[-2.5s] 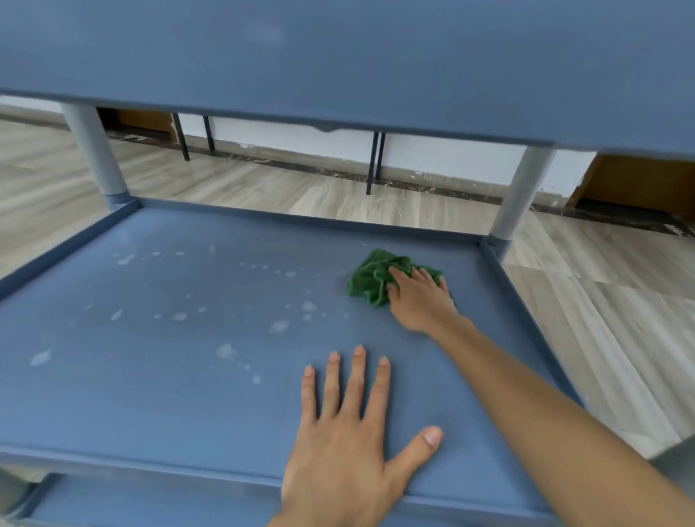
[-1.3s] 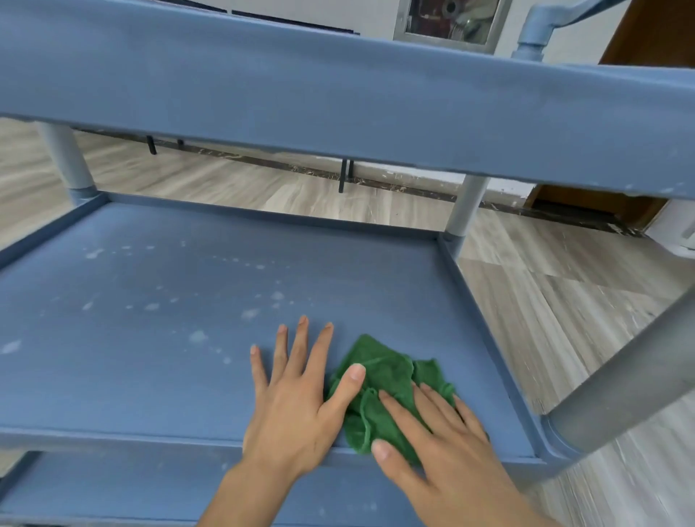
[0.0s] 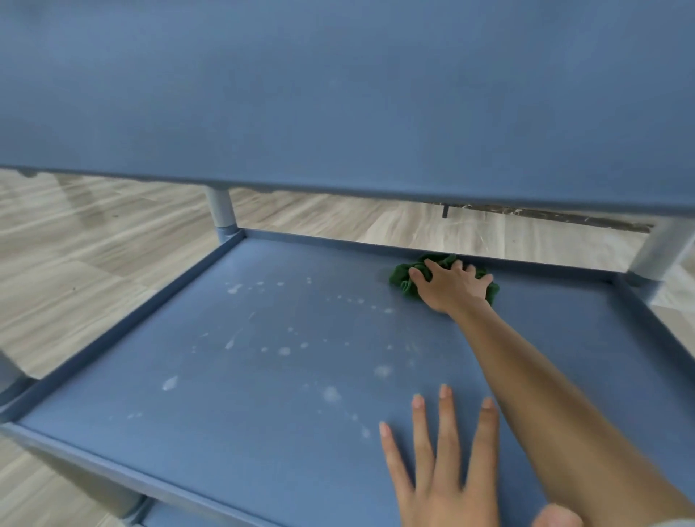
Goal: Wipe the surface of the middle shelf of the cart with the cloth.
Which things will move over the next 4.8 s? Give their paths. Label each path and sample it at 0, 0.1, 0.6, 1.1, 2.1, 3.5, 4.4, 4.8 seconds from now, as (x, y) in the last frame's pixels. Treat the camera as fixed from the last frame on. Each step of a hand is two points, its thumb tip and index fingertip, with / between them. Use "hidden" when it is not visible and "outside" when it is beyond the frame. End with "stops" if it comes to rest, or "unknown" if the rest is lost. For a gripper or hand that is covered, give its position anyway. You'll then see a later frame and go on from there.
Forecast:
green cloth: (437, 276) (435, 278) (430, 381) (429, 499) (397, 264) (334, 319) (323, 294) (256, 430)
left hand: (533, 450)/(493, 439) (531, 459)/(485, 412) (333, 455)/(297, 387) (315, 487)/(279, 397) (332, 502)/(305, 441) (282, 434)/(270, 397) (288, 440)/(267, 406) (277, 461)/(239, 384)
right hand: (415, 270)/(429, 262) (413, 276)/(426, 266) (400, 391)/(405, 352) outside/(389, 445) (381, 261)/(401, 260) (338, 328)/(326, 307) (311, 299)/(317, 287) (235, 486)/(220, 439)

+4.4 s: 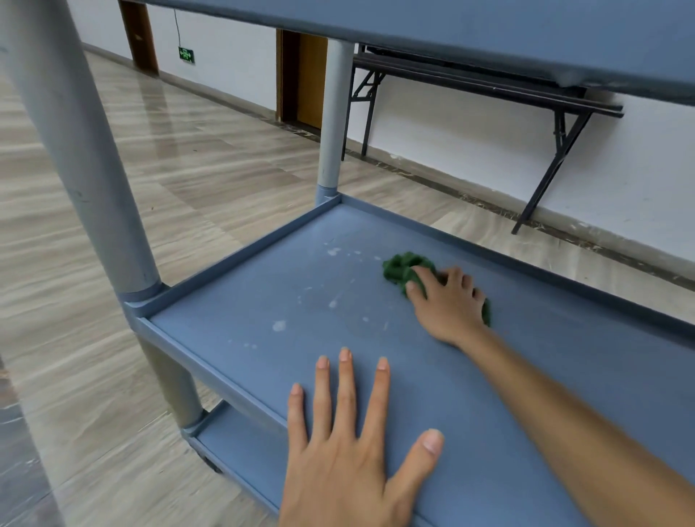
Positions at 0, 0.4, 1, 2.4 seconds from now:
green cloth: (424, 280) (384, 398) (370, 336) (352, 398)
left hand: (420, 419)/(377, 376) (428, 439)/(378, 349) (403, 444)/(375, 382) (354, 439)/(335, 342)
right hand: (413, 282)/(416, 272) (363, 446)/(342, 395) (392, 348)/(370, 326) (336, 435)/(315, 380)

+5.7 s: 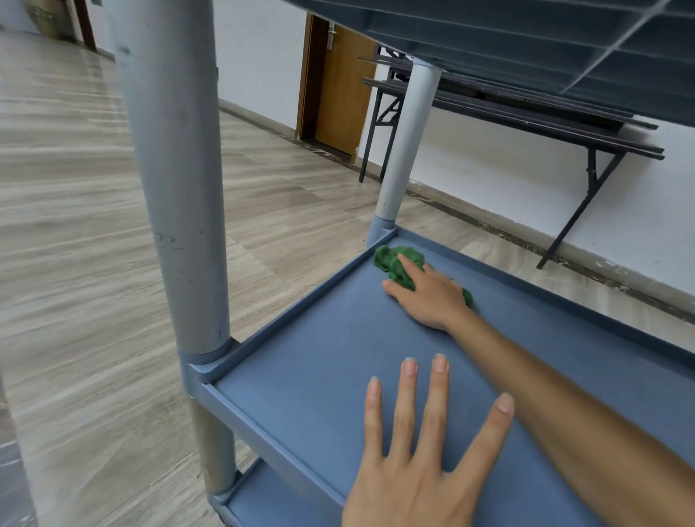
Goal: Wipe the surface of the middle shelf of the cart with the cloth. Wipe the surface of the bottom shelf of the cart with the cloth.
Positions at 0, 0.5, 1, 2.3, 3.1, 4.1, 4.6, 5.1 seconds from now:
green cloth: (410, 272) (378, 290) (334, 315) (500, 526) hidden outside outside (277, 507)

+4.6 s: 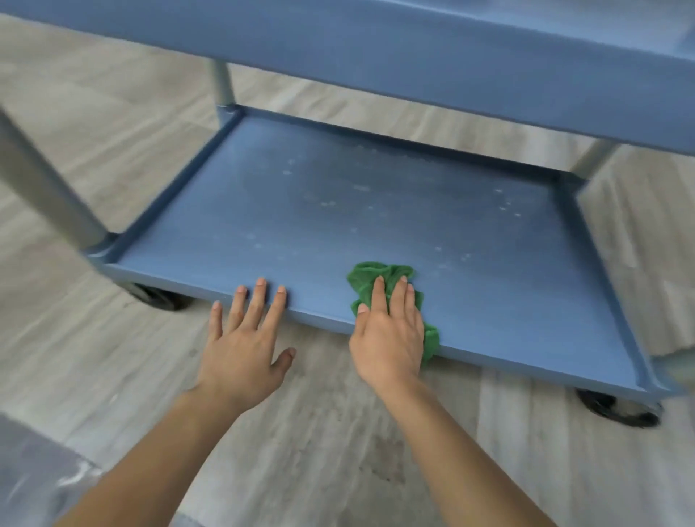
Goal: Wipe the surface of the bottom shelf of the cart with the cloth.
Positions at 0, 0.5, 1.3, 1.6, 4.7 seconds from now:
green cloth: (387, 296) (176, 247) (200, 253) (279, 263) (323, 194)
left hand: (296, 342)/(278, 282) (127, 298)/(140, 230) (150, 231)/(126, 190) (228, 265)/(210, 223) (363, 296)/(345, 261)
right hand: (367, 305)/(386, 275) (149, 278)/(158, 226) (188, 263)/(199, 233) (274, 268)/(286, 237) (322, 207)/(315, 187)

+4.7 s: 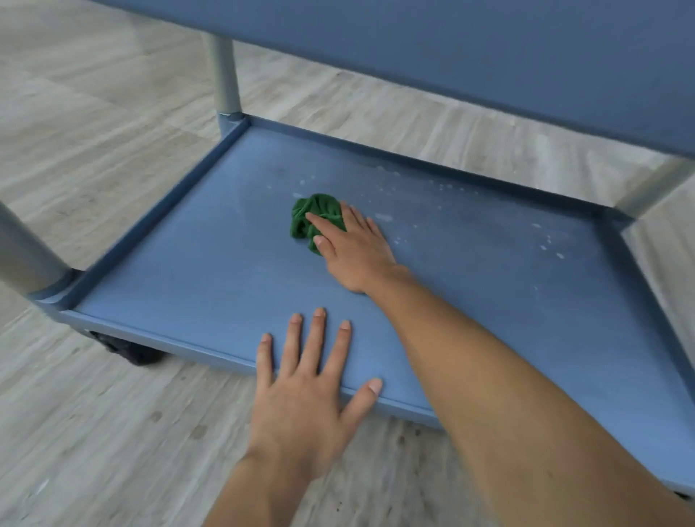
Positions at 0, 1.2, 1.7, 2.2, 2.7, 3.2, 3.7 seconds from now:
green cloth: (321, 221) (629, 302) (493, 228) hidden hidden hidden (496, 212)
left hand: (375, 365)/(350, 310) (417, 356)/(388, 293) (412, 355)/(385, 292) unknown
right hand: (321, 237)/(313, 212) (626, 306)/(636, 288) (485, 230)/(496, 215) unknown

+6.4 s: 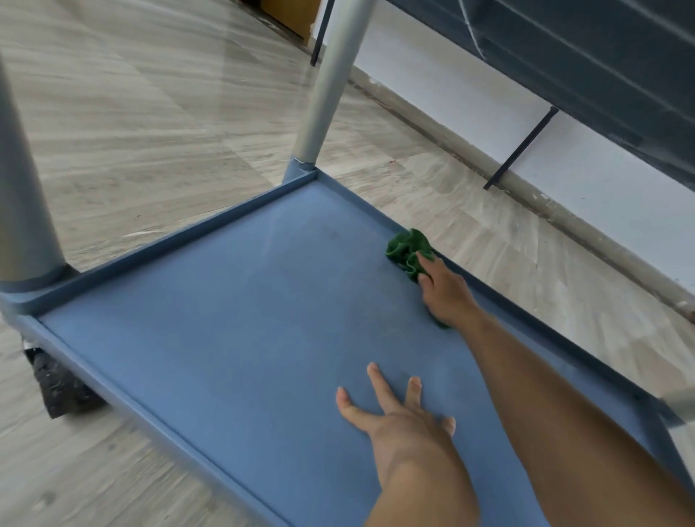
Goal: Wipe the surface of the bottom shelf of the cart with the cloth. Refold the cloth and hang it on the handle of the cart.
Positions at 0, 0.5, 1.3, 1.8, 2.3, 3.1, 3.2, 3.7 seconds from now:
green cloth: (414, 256) (606, 389) (608, 391) (395, 232) (288, 206) (99, 423) (50, 445) hidden
left hand: (475, 453)/(488, 393) (420, 478)/(446, 415) (344, 439)/(343, 341) unknown
right hand: (422, 275)/(420, 253) (623, 428)/(626, 417) (582, 405)/(598, 403) (366, 234)/(375, 225) (259, 232)/(273, 187) (82, 462)/(148, 355) (38, 481)/(127, 350) unknown

